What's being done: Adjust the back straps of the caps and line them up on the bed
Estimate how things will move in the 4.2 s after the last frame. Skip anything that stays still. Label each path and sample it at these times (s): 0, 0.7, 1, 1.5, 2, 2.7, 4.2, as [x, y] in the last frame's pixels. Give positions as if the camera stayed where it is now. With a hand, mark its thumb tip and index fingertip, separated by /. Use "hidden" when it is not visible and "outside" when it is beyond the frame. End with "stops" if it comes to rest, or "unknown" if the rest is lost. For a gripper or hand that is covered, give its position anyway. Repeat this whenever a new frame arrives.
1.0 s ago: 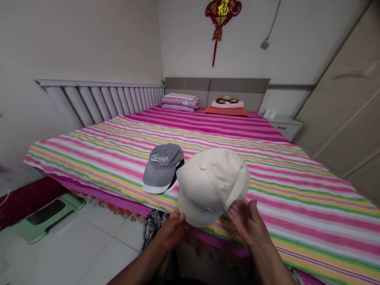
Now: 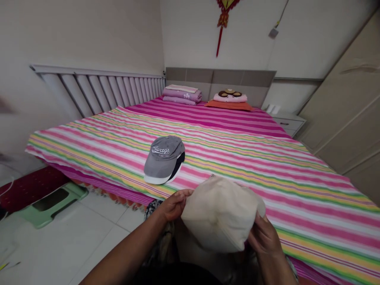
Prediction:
beige baseball cap: [221, 214] [218, 231] [217, 231] [209, 239] [206, 244] [202, 247] [200, 245]
left hand: [185, 198]/[196, 196] [188, 194]/[191, 193] [190, 196]/[190, 194] [188, 195]/[187, 192] [195, 204]/[193, 200] [197, 205]/[197, 201] [195, 207]/[198, 203]
right hand: [253, 209]/[241, 192] [249, 231]/[239, 211] [247, 232]/[237, 216] [254, 229]/[232, 226] [242, 220]/[235, 220] [247, 215]/[241, 216] [213, 209]/[212, 216]

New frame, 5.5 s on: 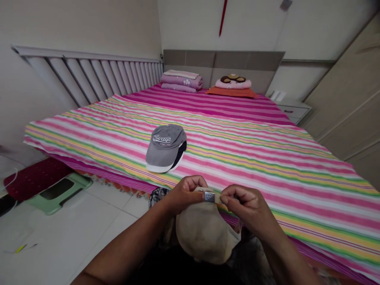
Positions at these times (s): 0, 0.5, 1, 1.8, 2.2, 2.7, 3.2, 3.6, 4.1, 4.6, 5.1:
beige baseball cap: [205, 230] [204, 231] [204, 230] [202, 227] [202, 227] [202, 228] [201, 225] [200, 226] [199, 227] stops
left hand: [210, 195]/[205, 193] [209, 209]/[208, 194] [210, 205]/[209, 192] [207, 202]/[207, 189] [208, 202]/[208, 191] [207, 200]/[207, 190] [200, 195]/[202, 187] [199, 194]/[200, 186] [200, 199]/[201, 188] [198, 190]/[205, 191] [198, 189]/[202, 194]
right hand: [221, 196]/[221, 203] [219, 195]/[219, 202] [220, 195]/[221, 202] [220, 196]/[219, 201] [218, 195]/[215, 200] [214, 193]/[215, 201] [213, 195]/[215, 193] [209, 193]/[213, 192] [206, 192]/[211, 190] [209, 192]/[211, 191] [205, 195]/[209, 198]

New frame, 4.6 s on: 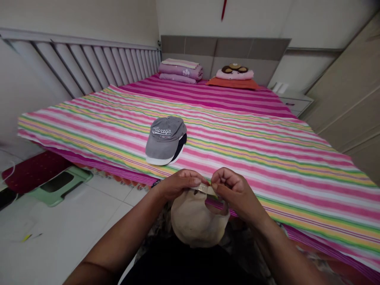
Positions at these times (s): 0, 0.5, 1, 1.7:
beige baseball cap: [199, 219] [199, 217] [200, 216] [214, 208]
left hand: [200, 182]/[206, 183] [199, 181]/[204, 186] [198, 183]/[197, 184] [196, 168]/[198, 170]
right hand: [211, 183]/[213, 182] [207, 187]/[210, 189] [213, 181]/[214, 189] [245, 177]/[234, 179]

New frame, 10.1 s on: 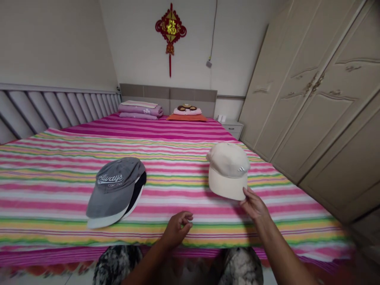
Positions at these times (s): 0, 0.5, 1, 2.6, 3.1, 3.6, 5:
beige baseball cap: [229, 169] [232, 181] [231, 183] [227, 188] stops
gray cap with white lettering: [115, 186] [115, 186] [115, 186] [115, 186] [114, 186] [150, 173] [191, 247]
left hand: [190, 225]/[192, 217] [189, 228]/[193, 222] [189, 229]/[194, 223] [136, 229]/[137, 225] [91, 212]/[88, 213] [142, 224]/[143, 208] [144, 221]/[159, 213]
right hand: [241, 189]/[241, 181] [245, 194]/[247, 192] [239, 202]/[243, 199] unknown

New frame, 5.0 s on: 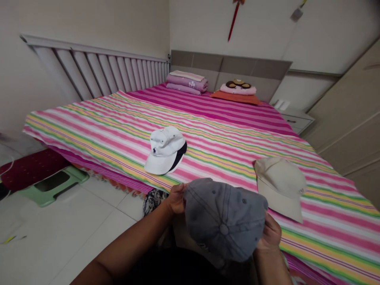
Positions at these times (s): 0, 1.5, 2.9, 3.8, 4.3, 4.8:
gray cap with white lettering: [224, 218] [215, 238] [205, 234] [203, 233] stops
left hand: [188, 181]/[199, 180] [211, 194]/[212, 195] [209, 198]/[209, 194] [210, 200]/[212, 198] [210, 201]/[212, 199] [209, 203]/[207, 197]
right hand: [260, 208]/[252, 204] [264, 211]/[250, 205] [224, 199]/[225, 208] [214, 205]/[214, 211] [216, 205]/[219, 205] [212, 205]/[216, 200]

